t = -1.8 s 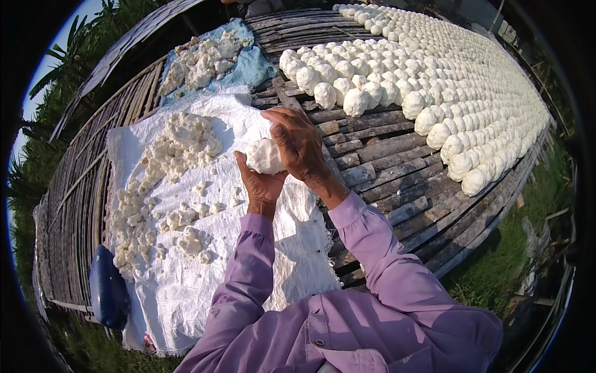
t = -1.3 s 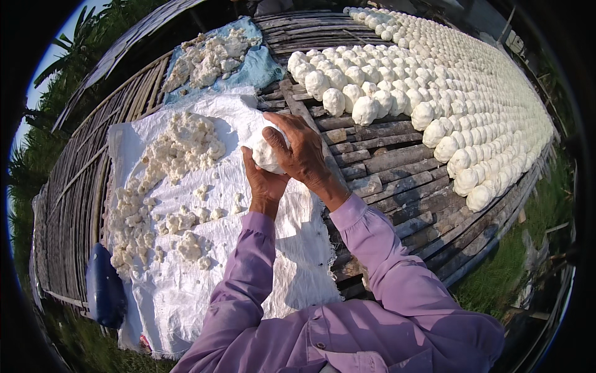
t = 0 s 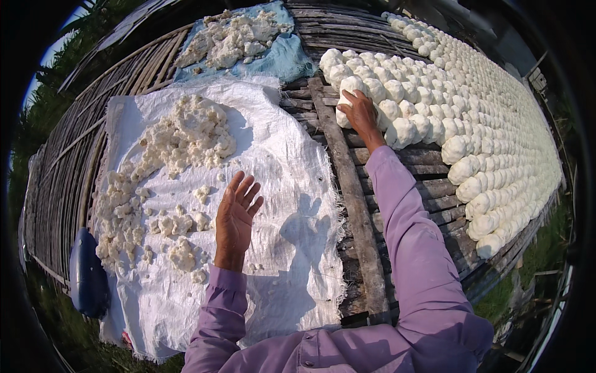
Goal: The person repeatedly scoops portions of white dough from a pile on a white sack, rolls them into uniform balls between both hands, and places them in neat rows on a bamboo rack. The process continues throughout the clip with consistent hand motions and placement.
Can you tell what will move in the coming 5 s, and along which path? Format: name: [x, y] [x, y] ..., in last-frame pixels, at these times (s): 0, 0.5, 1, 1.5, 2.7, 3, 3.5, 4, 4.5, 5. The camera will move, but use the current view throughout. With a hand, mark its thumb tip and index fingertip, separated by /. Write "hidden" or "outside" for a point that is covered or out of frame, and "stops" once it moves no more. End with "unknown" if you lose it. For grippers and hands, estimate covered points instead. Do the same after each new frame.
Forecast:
white dough ball: hidden hidden hidden [120, 207] [146, 210] [165, 197] [167, 196] [137, 243] [153, 242] [167, 235]
left hand: [228, 189]/[242, 174] [180, 275]/[174, 258] [191, 310]/[176, 294] [193, 313]/[179, 296] [190, 311]/[175, 295] [190, 311]/[176, 295] [173, 310]/[160, 291] [121, 237]/[136, 219] [128, 242]/[157, 217] [137, 240]/[162, 214]
right hand: [339, 108]/[343, 93] [238, 177]/[241, 163] [108, 213]/[114, 192] [115, 213]/[117, 197] [140, 215]/[139, 200] [152, 193]/[161, 172] [156, 196]/[161, 183] [104, 237]/[108, 217] [135, 226]/[135, 216] [145, 222]/[146, 219]

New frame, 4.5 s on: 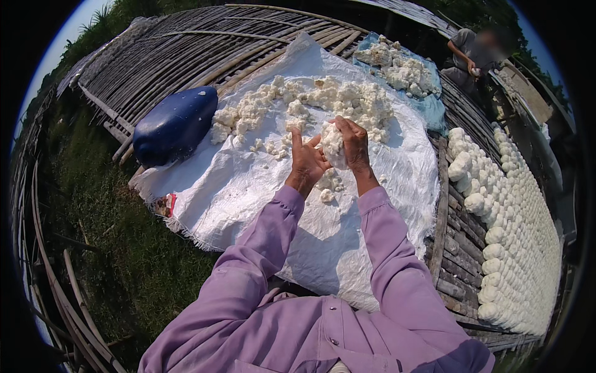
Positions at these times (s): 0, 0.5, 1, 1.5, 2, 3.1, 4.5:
white dough ball: [333, 145] [342, 150] [355, 157] [359, 158] [374, 157] [437, 174] hidden
left hand: [292, 128]/[318, 135] [305, 133]/[337, 136] [321, 133]/[355, 140] [328, 135]/[361, 139] [349, 136]/[379, 143] [421, 154]/[430, 167] [321, 207]/[321, 188]
right hand: [339, 123]/[334, 118] [353, 128]/[343, 127] [367, 134]/[355, 132] [372, 133]/[362, 131] [393, 132]/[383, 131] [459, 168]/[442, 162] [350, 115]/[356, 112]

